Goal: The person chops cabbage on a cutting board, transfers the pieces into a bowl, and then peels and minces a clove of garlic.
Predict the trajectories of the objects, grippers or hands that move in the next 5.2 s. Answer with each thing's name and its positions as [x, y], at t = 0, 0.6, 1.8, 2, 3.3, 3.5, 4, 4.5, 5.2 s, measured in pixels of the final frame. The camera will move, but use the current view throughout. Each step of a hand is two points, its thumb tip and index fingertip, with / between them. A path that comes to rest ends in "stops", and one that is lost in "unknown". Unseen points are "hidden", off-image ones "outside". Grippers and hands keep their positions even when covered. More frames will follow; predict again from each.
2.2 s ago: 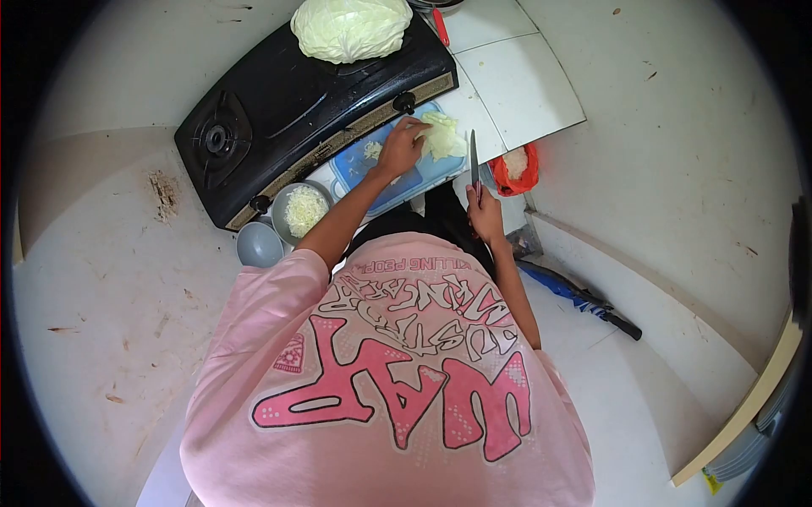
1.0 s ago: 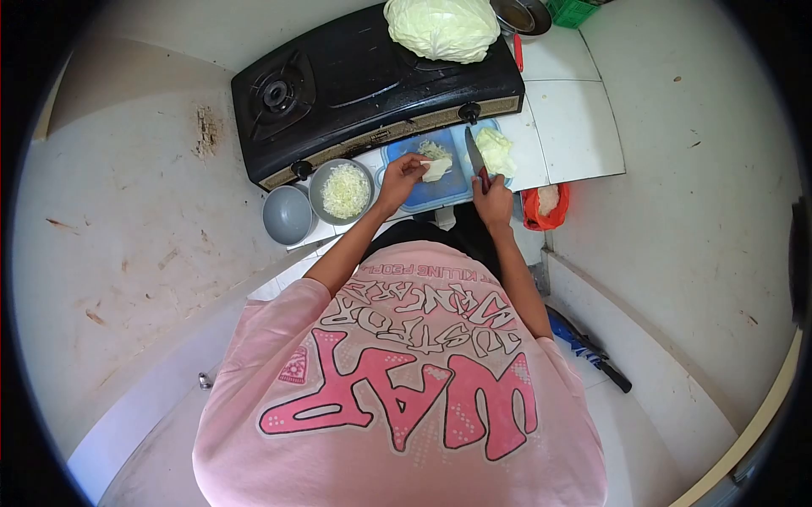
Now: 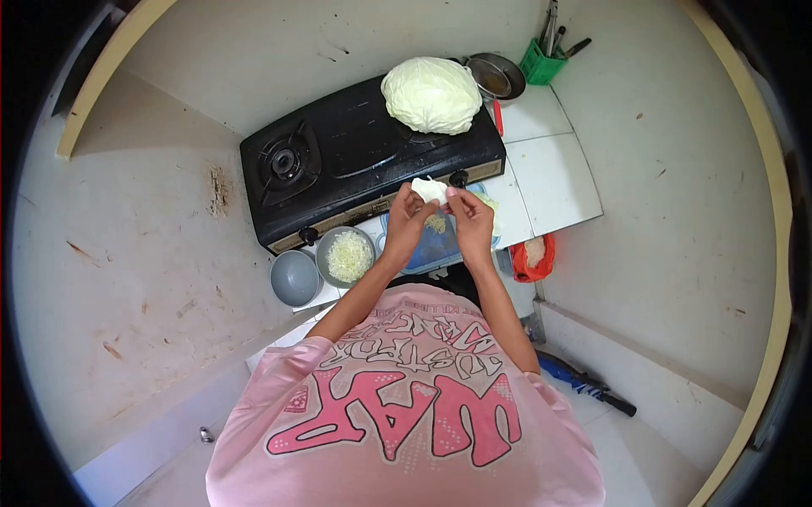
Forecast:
small cabbage leaf piece: [430, 191] [409, 201] [414, 180] [413, 175] [410, 191] stops
left hand: [438, 204]/[430, 191] [407, 183]/[408, 182] [403, 172]/[401, 162] [401, 170]/[398, 161] [401, 183]/[405, 178] [402, 190]/[405, 182] [404, 186]/[406, 173] [404, 188]/[407, 183] [407, 192]/[410, 186]
right hand: [451, 192]/[443, 191] [414, 188]/[414, 188] [427, 172]/[425, 171] [429, 166]/[426, 166] [424, 186]/[424, 180] [423, 188]/[425, 182] [421, 187]/[421, 181] stops

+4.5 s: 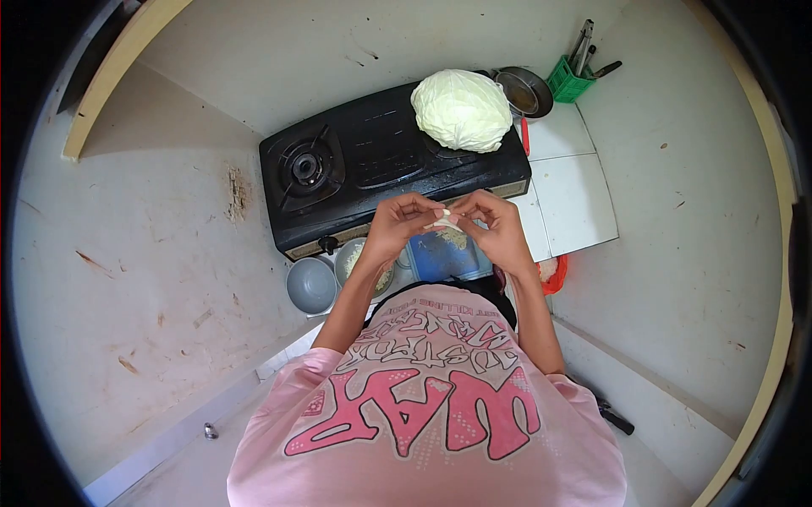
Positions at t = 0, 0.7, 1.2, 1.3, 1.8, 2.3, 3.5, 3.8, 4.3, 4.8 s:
kitchen knife with dark red handle: hidden hidden hidden hidden hidden hidden [482, 237] [489, 247] [488, 245] [455, 269]
small cabbage leaf piece: [445, 219] [445, 222] [448, 219] [446, 222] [440, 223] [439, 206] [432, 266] stops
left hand: [437, 214]/[440, 209] [440, 218]/[443, 211] [441, 221]/[444, 211] [441, 221]/[444, 211] [441, 226]/[442, 219] [434, 210]/[433, 190] [435, 271]/[436, 262] [429, 266]/[434, 262] stops
right hand: [455, 217]/[455, 215] [453, 218]/[452, 213] [456, 219]/[453, 214] [455, 220]/[452, 216] [450, 226]/[448, 220] [448, 216]/[450, 207] [467, 266]/[472, 248] [493, 268]/[501, 259] [491, 270]/[500, 255] [461, 289]/[465, 286]

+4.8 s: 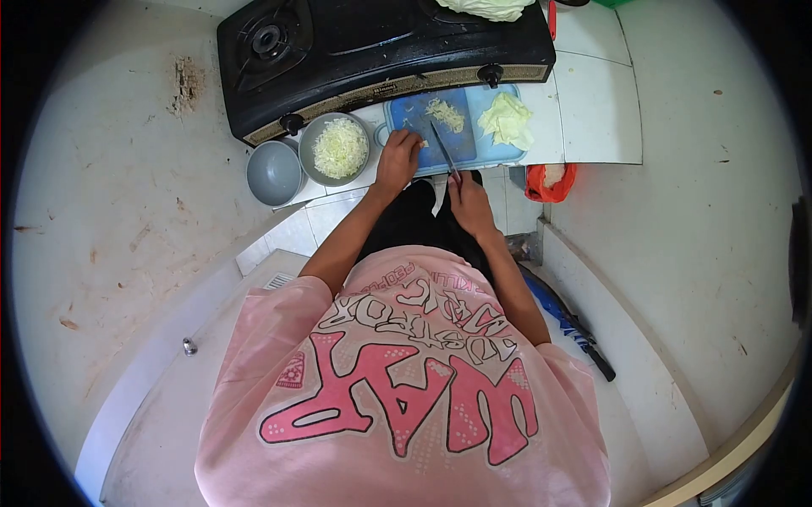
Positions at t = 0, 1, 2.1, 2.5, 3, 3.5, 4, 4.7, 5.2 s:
kitchen knife with dark red handle: [447, 155] [436, 159] [435, 156] [428, 149] [432, 153] [424, 146] [428, 152] [423, 143] [426, 143]
right hand: [452, 180]/[457, 177] [440, 185]/[451, 183] [439, 175]/[451, 181] [434, 170]/[445, 176] [435, 172]/[447, 177] [432, 169]/[445, 173] [434, 175]/[447, 178] [428, 165]/[442, 169] [429, 164]/[442, 169]

